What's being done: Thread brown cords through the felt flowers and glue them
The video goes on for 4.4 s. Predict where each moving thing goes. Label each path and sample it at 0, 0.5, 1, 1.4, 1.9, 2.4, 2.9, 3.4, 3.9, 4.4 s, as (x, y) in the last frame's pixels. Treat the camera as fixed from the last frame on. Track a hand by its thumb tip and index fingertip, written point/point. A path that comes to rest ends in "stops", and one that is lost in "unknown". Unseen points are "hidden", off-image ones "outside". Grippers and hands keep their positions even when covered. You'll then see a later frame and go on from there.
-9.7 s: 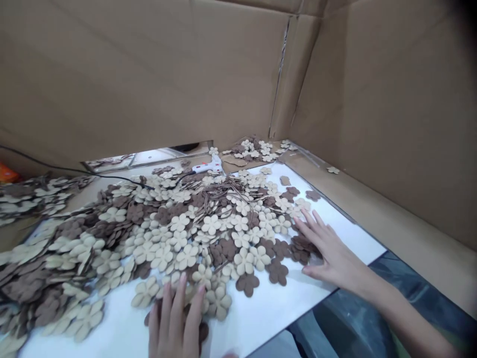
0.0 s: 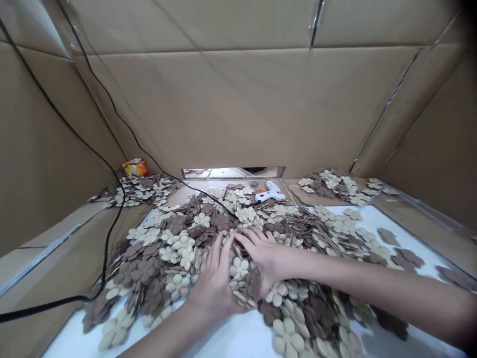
large heap of beige and brown felt flowers: (231, 254) (234, 252) (244, 254) (260, 246) (260, 246) (260, 246) (260, 246) (260, 246) (260, 246) (261, 252)
handful of beige and brown felt flowers: (240, 271) (241, 269) (233, 266) (222, 263) (214, 272) (209, 289) (313, 225) (337, 173) (337, 180) hidden
left hand: (250, 303)/(232, 237) (251, 281)/(235, 233) unknown
right hand: (259, 308)/(232, 233) (253, 297)/(228, 237) (236, 281)/(222, 246) (238, 271)/(212, 249) (209, 276)/(200, 263) (208, 284)/(204, 275) (327, 228)/(303, 212) (346, 175)/(347, 157) (354, 189)/(345, 179) (282, 207)/(272, 204)

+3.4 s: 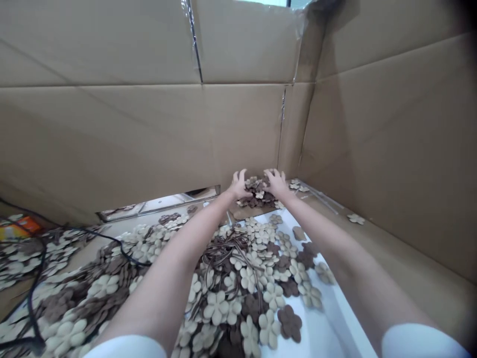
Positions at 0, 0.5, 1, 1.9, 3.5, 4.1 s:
large heap of beige and brown felt flowers: (198, 283) (198, 283) (173, 303) (142, 327) (133, 344) (130, 340)
left hand: (254, 190)/(252, 169) (166, 232)/(173, 230) (89, 273)/(95, 257) (90, 318)/(111, 297) (18, 316)/(37, 301) (44, 306)/(69, 296)
right hand: (265, 186)/(263, 171) (270, 199)/(263, 191) (205, 236)/(199, 233) (196, 244)/(196, 247) (175, 245)/(177, 244) (167, 251)/(172, 253)

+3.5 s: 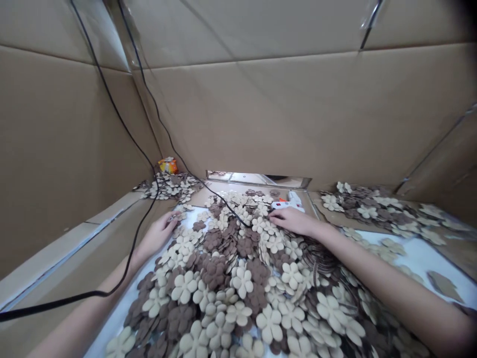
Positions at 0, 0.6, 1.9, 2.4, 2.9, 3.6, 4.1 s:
large heap of beige and brown felt flowers: (238, 278) (239, 275) (254, 252) (345, 256) stops
large handful of beige and brown felt flowers: hidden hidden (215, 283) (211, 270) (319, 208) (382, 182) (368, 195)
left hand: (178, 218)/(181, 214) (191, 220)/(197, 220) unknown
right hand: (271, 219)/(267, 218) (270, 222)/(266, 225) (216, 329)/(203, 267) (223, 297)/(205, 256) (332, 244)/(341, 176) (379, 188)/(389, 166) (396, 203)/(396, 186)

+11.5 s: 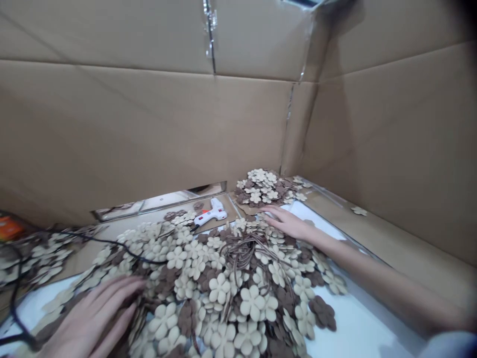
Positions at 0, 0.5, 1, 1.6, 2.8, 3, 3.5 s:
large heap of beige and brown felt flowers: hidden (194, 302) (197, 310) (187, 326) (169, 312) (166, 315) (174, 309)

